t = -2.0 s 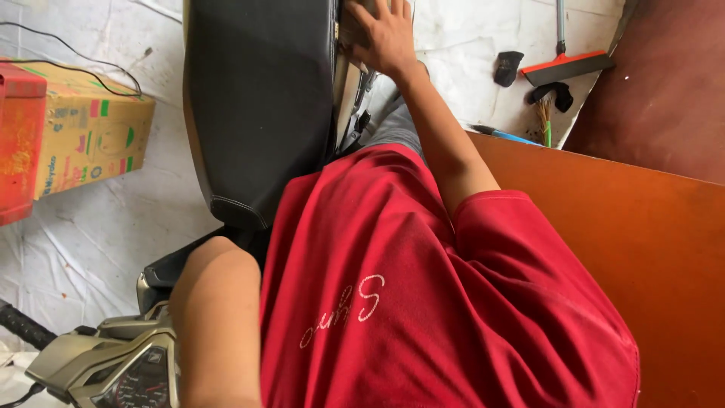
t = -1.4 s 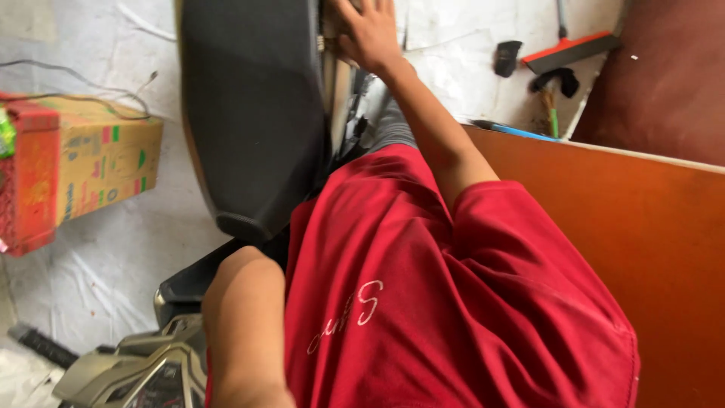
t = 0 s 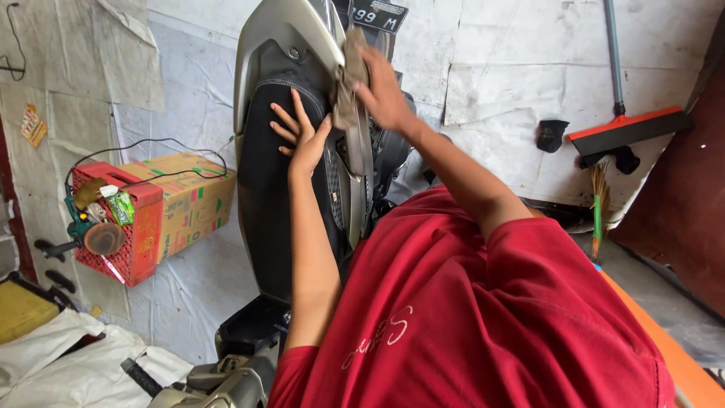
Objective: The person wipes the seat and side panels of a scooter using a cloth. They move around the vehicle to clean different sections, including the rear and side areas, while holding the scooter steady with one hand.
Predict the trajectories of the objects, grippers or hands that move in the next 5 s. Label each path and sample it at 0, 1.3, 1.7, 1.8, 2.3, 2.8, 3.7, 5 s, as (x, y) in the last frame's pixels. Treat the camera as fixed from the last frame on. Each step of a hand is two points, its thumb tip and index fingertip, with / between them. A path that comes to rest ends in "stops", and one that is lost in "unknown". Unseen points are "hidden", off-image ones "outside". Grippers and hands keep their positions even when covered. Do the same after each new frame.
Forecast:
gray-brown cleaning cloth: (352, 77) (366, 105) (348, 39) (346, 30) (358, 82) (344, 44) (341, 68) (334, 70)
left hand: (333, 114)/(290, 90) (327, 117)/(286, 87) (326, 117)/(285, 88) (326, 117)/(285, 88) (323, 117)/(282, 88) (328, 123)/(277, 90) (322, 129)/(268, 86) (309, 113)/(258, 63)
right hand: (354, 83)/(360, 45) (381, 133)/(361, 117) (361, 54)/(337, 29) (363, 47)/(332, 22) (373, 107)/(351, 90) (361, 81)/(337, 56) (357, 106)/(331, 84) (351, 98)/(327, 77)

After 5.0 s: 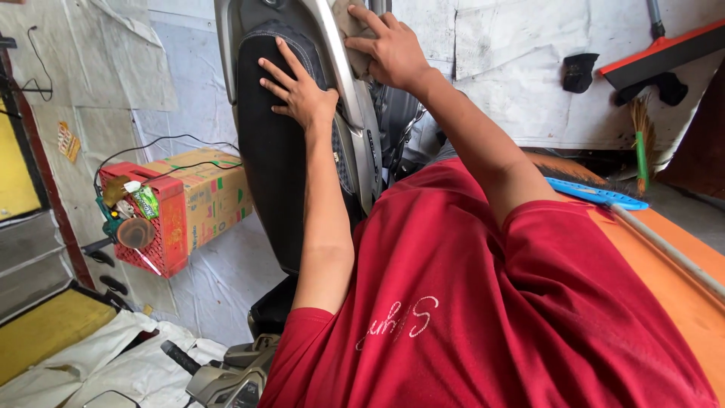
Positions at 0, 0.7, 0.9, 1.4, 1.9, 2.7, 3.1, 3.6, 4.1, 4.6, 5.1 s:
gray-brown cleaning cloth: (356, 36) (369, 43) (375, 72) (390, 94) (387, 121) (384, 121) (371, 121) (365, 123) (360, 126) (352, 117) (347, 116)
left hand: (334, 89)/(274, 39) (338, 89)/(284, 36) (335, 89)/(282, 45) (340, 155)/(308, 127) (341, 166)/(314, 139) (340, 168)/(313, 142) (340, 165)/(313, 139) (339, 164)/(312, 138) stops
right hand: (377, 66)/(348, 44) (380, 52)/(364, 22) (374, 90)/(370, 59) (393, 107)/(391, 78) (387, 138)/(390, 116) (390, 128)/(384, 104) (375, 132)/(374, 112) (362, 141)/(365, 104) (360, 155)/(367, 106) (363, 139)/(354, 93) (358, 134)/(348, 95)

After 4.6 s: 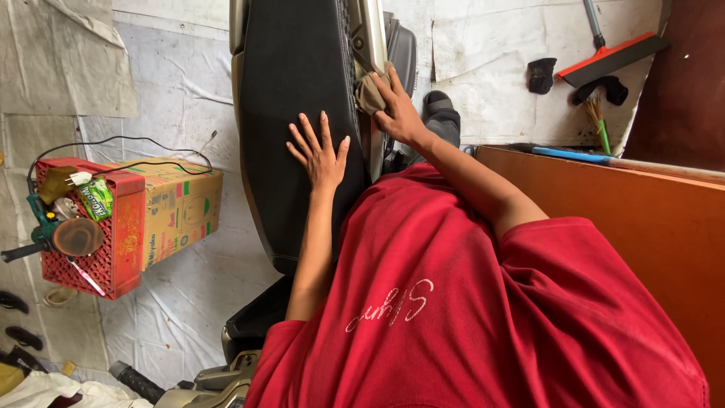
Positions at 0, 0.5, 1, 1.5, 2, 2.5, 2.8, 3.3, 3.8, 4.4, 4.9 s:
gray-brown cleaning cloth: (369, 94) (366, 91) (370, 92) (374, 105) (379, 95) (377, 141) (375, 54) (377, 97) (384, 80) outside outside
left hand: (348, 139)/(323, 113) (347, 140)/(322, 115) (348, 143)/(322, 117) (348, 144)/(323, 118) (345, 144)/(320, 118) (350, 153)/(326, 127) (349, 153)/(326, 128) (357, 143)/(321, 119) (367, 126)/(320, 123) (367, 133)/(323, 136) (365, 130)/(319, 135)
right hand: (378, 115)/(372, 71) (375, 109)/(370, 71) (380, 104)/(371, 77) (379, 122)/(371, 89) (398, 120)/(363, 116) (385, 170)/(370, 165) (388, 70)/(365, 70) (395, 105)/(375, 111) (404, 97)/(380, 94) (392, 8)/outside outside

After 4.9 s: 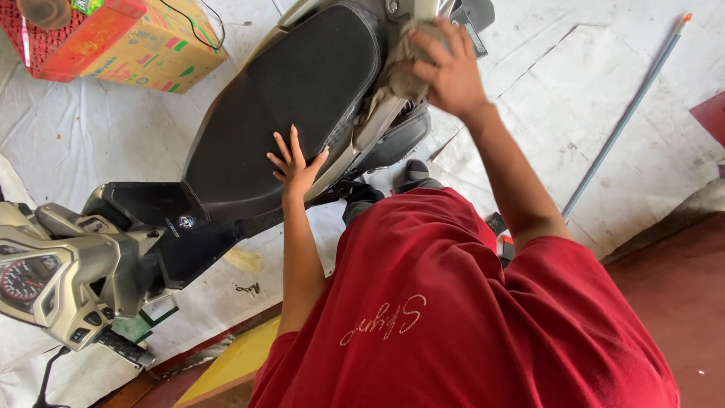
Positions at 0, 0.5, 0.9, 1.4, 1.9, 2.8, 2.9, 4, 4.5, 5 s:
gray-brown cleaning cloth: (408, 62) (372, 111) (393, 79) (423, 57) (365, 129) (404, 70) (422, 49) (326, 164) (350, 118) (350, 114)
left hand: (328, 154)/(293, 127) (328, 152)/(290, 125) (329, 154)/(292, 128) (328, 157)/(291, 129) (327, 157)/(290, 130) (324, 165)/(294, 137) (321, 173)/(292, 146) (287, 202)/(253, 163) (284, 199)/(253, 162) (282, 195)/(251, 159)
right hand: (411, 94)/(402, 71) (379, 131)/(366, 121) (400, 108)/(386, 100) (436, 74)/(420, 77) (379, 143)/(360, 141) (416, 100)/(400, 92) (438, 73)/(425, 60) (335, 173)/(321, 160) (352, 129)/(340, 113) (345, 142)/(339, 122)

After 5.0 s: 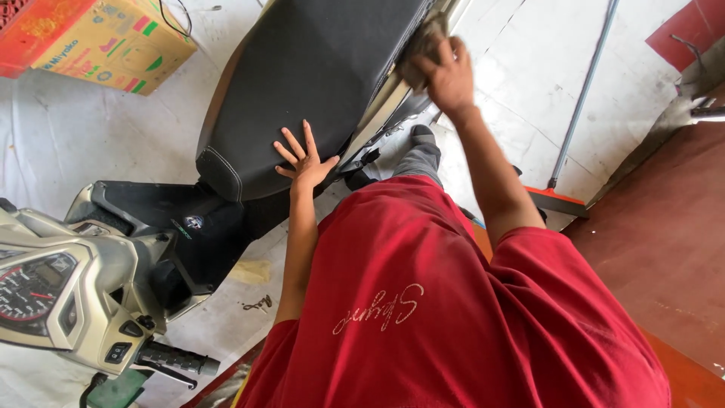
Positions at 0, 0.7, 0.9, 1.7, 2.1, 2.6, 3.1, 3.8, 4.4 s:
gray-brown cleaning cloth: (420, 54) (412, 104) (404, 84) (387, 107) (432, 45) (408, 87) (437, 44) (430, 20) outside
left hand: (338, 159)/(303, 123) (339, 162)/(304, 124) (338, 161)/(303, 124) (338, 159)/(303, 123) (339, 160)/(304, 124) (340, 158)/(305, 122) (338, 154)/(301, 121) (364, 74)/(356, 70) (362, 77)/(356, 73)
right hand: (413, 86)/(409, 64) (406, 120)/(403, 97) (395, 105)/(390, 81) (378, 133)/(377, 107) (420, 83)/(417, 53) (396, 118)/(396, 96) (430, 70)/(431, 53) (431, 50)/(433, 28) (459, 4)/outside

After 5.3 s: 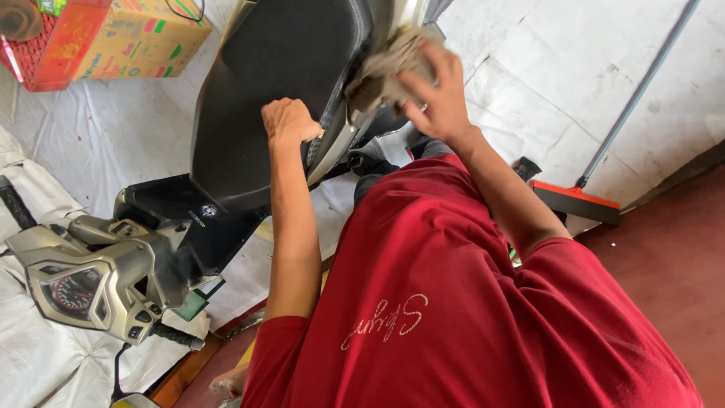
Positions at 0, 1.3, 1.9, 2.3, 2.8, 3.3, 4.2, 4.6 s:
gray-brown cleaning cloth: (392, 68) (427, 80) (409, 40) (395, 35) (410, 36) (395, 59) (408, 37) (402, 44)
left hand: (306, 131)/(301, 130) (300, 132)/(292, 133) (307, 131)/(300, 128) (312, 133)/(307, 135) outside outside (328, 137)/(305, 107) (330, 133)/(309, 101)
right hand: (400, 107)/(392, 81) (427, 123)/(428, 90) (403, 90)/(397, 57) (388, 76)/(379, 46) (404, 58)/(406, 24) (389, 83)/(393, 51) (389, 68)/(398, 33) (391, 66)/(397, 27)

